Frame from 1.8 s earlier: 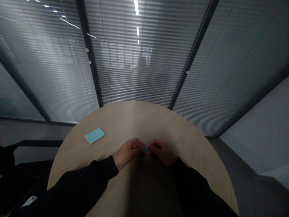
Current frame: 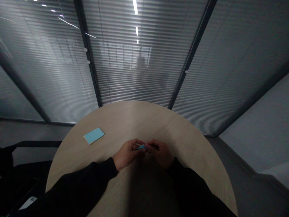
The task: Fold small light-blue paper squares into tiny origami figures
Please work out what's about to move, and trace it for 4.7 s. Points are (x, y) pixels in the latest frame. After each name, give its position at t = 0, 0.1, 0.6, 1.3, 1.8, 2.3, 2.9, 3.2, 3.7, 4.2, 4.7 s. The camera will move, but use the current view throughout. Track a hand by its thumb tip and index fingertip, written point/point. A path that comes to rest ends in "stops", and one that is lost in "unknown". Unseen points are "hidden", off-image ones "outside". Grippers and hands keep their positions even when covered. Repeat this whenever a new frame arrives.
left hand: (148, 150)/(146, 146) (148, 149)/(146, 147) (146, 145)/(146, 148) (144, 145)/(142, 153) (144, 144)/(142, 150) (144, 145)/(142, 149) (145, 148)/(143, 149) (145, 149)/(143, 152) (141, 143)/(141, 142) (140, 142)/(140, 141) (139, 140)/(139, 140)

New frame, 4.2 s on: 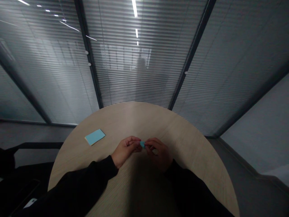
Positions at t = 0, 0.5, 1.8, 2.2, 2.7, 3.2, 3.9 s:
left hand: (140, 143)/(140, 142) (139, 141)/(139, 141) (144, 149)/(146, 147) (142, 144)/(144, 141) (142, 144)/(144, 141) (142, 144)/(143, 143) (143, 147)/(143, 144)

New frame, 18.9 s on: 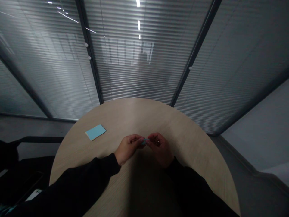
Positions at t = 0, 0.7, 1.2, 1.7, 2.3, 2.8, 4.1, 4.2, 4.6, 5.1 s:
left hand: (145, 139)/(145, 141) (147, 142)/(145, 148) (140, 134)/(146, 147) (144, 139)/(144, 146) (144, 141)/(144, 149) (145, 143)/(144, 145) (141, 139)/(141, 145) (141, 138)/(141, 145) (142, 140)/(142, 137) (144, 145)/(144, 141)
right hand: (146, 140)/(148, 139) (146, 140)/(146, 143) (150, 138)/(149, 142) (149, 138)/(149, 141) (147, 141)/(147, 145) (145, 142)/(145, 144) (145, 141)/(145, 145) (145, 140)/(145, 144) (145, 142)/(146, 138) (145, 144)/(145, 140)

